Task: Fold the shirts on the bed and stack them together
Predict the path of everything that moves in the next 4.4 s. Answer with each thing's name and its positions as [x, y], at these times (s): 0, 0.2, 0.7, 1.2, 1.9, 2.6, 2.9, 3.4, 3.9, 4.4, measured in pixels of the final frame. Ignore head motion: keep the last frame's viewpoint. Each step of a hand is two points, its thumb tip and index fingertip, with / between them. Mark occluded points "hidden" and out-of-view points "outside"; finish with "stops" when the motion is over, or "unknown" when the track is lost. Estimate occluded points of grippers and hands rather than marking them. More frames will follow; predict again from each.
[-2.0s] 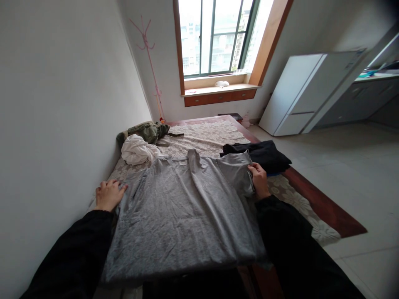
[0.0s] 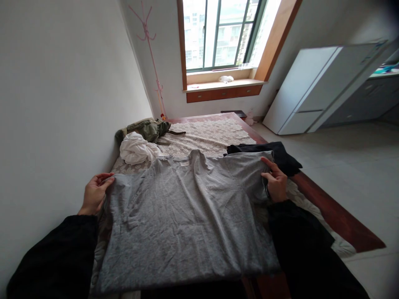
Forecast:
gray T-shirt: [187, 216] [188, 215] [188, 218] [195, 225] [196, 223] [194, 223] [193, 223] [191, 224] [192, 222] [193, 219]
left hand: [113, 179]/[108, 177] [109, 178]/[104, 177] [126, 186]/[125, 182] [211, 211]/[215, 197] [208, 209]/[217, 200] [207, 207]/[216, 200] [207, 208]/[214, 198] [207, 210]/[214, 199] [198, 199]/[196, 181] [193, 194]/[196, 184]
right hand: [262, 172]/[260, 160] [266, 172]/[267, 158] [270, 171]/[271, 159] stops

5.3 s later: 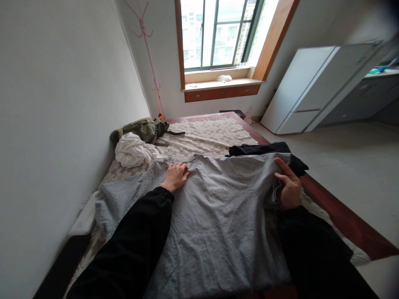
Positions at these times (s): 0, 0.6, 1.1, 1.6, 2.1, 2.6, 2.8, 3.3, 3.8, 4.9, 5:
gray T-shirt: [196, 226] [196, 222] [196, 223] [196, 223] [197, 223] [197, 224] [197, 223] [197, 225] hidden [193, 235] [197, 235]
left hand: [188, 174]/[187, 171] [190, 176]/[189, 171] [189, 174]/[190, 173] [192, 174]/[195, 173] [198, 180]/[202, 175] [195, 178]/[196, 172] [193, 177]/[193, 174] [203, 185]/[197, 171] [204, 186]/[200, 170] [223, 172]/[222, 169] [224, 171]/[223, 166]

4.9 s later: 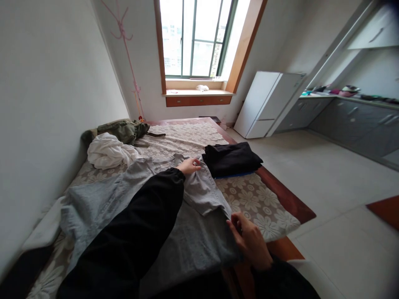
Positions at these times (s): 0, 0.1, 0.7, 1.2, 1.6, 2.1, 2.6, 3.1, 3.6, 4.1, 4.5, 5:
gray T-shirt: [171, 228] [175, 228] [181, 221] [183, 222] [174, 226] [143, 231] [152, 224] stops
left hand: [199, 169]/[198, 166] [200, 168]/[199, 164] [209, 158]/[205, 160] [207, 155]/[205, 156] [191, 167]/[191, 166] [64, 242]/[59, 244] [80, 221]/[78, 217] [65, 217]/[52, 207] [78, 212]/[77, 197] [67, 213]/[50, 204] [63, 222]/[40, 212] [60, 220]/[61, 201]
right hand: [229, 221]/[230, 224] [230, 223]/[230, 226] [235, 222]/[233, 217] [230, 206]/[234, 215] [225, 207]/[233, 211] [155, 226]/[157, 221] [157, 222]/[157, 223] stops

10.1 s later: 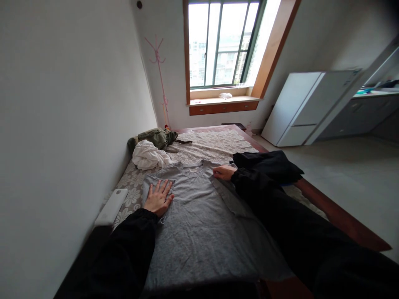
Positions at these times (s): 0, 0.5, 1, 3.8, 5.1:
gray T-shirt: [196, 223] [201, 226] hidden [206, 271] [203, 228]
left hand: [172, 196]/[172, 183] [172, 196]/[173, 184] [171, 198]/[169, 187] outside [106, 237]/[98, 235]

